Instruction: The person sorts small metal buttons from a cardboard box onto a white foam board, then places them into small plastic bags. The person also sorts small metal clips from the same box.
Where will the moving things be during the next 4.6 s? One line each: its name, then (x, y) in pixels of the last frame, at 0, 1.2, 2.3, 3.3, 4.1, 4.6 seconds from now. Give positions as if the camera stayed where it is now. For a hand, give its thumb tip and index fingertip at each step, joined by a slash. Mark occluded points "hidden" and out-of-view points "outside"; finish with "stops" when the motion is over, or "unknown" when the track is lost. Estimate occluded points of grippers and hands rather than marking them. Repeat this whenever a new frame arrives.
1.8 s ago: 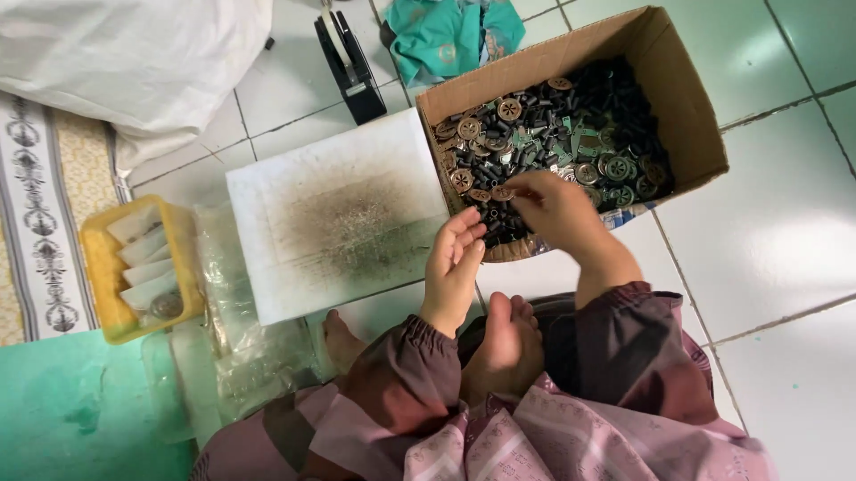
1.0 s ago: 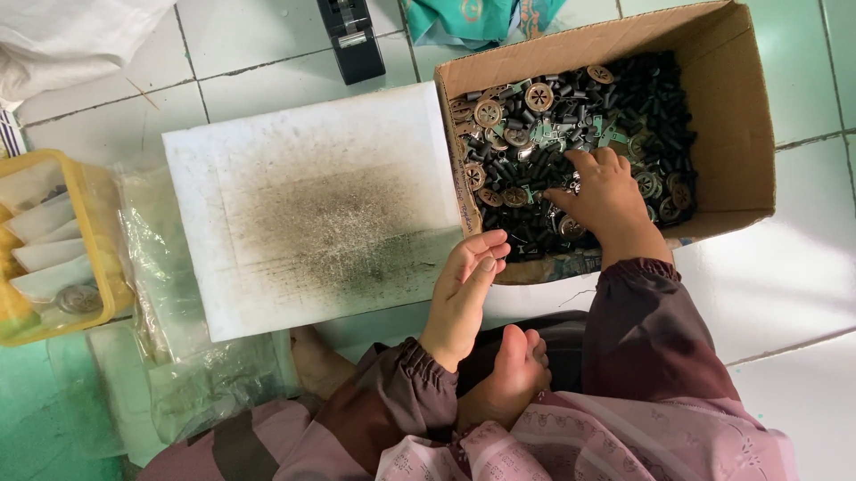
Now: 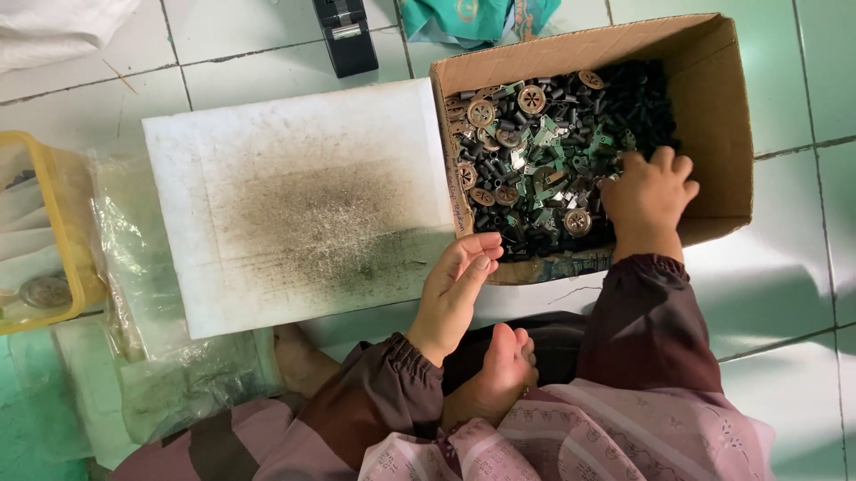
left hand: (485, 256)/(495, 237) (480, 255)/(492, 233) (508, 222)/(509, 199) (482, 209)/(515, 196) stops
right hand: (609, 184)/(629, 165) (556, 185)/(550, 180) (544, 196)/(529, 175) (563, 201)/(572, 188) (589, 184)/(576, 181) (572, 191)/(569, 183)

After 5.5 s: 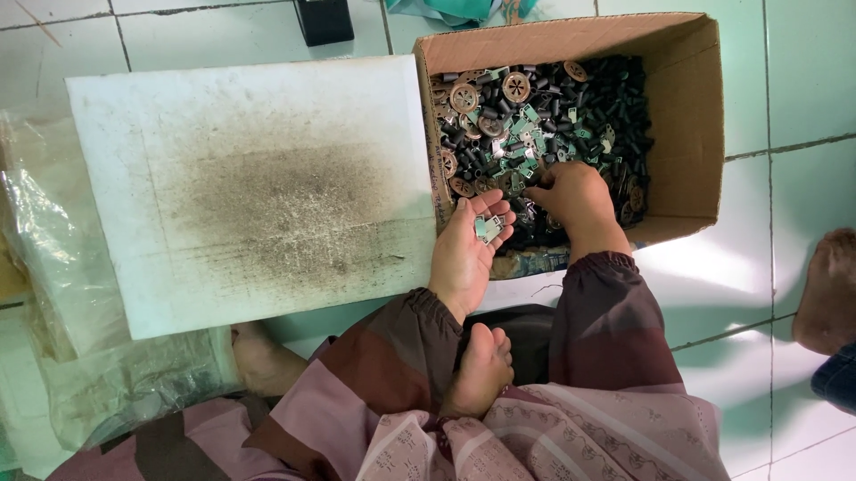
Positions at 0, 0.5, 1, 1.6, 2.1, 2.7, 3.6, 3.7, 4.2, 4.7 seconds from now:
right hand: (534, 194)/(545, 186) (534, 198)/(544, 189) (553, 184)/(550, 181) (567, 183)/(566, 161) (527, 206)/(525, 190) (519, 214)/(525, 197) (555, 185)/(552, 178) (551, 191)/(549, 181) (532, 200)/(535, 186) (534, 200)/(532, 194)

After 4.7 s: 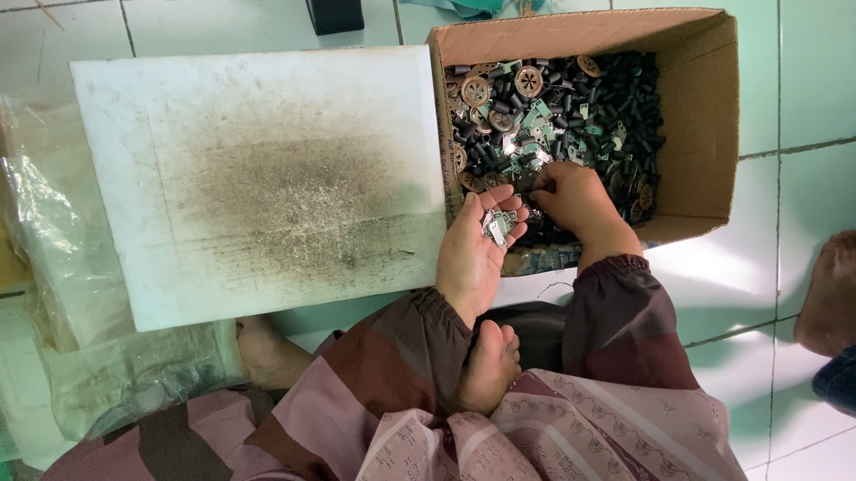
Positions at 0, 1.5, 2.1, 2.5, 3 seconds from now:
bunch of small silver metal clips: (499, 224) (323, 218) stops
left hand: (471, 197)/(508, 190) (248, 210)/(301, 176) (242, 255)/(292, 202) (497, 215)/(536, 223) (482, 221)/(502, 204)
right hand: (539, 197)/(537, 190) (360, 207)/(361, 192) (384, 236)/(377, 211) (566, 202)/(565, 183) (518, 184)/(533, 169)

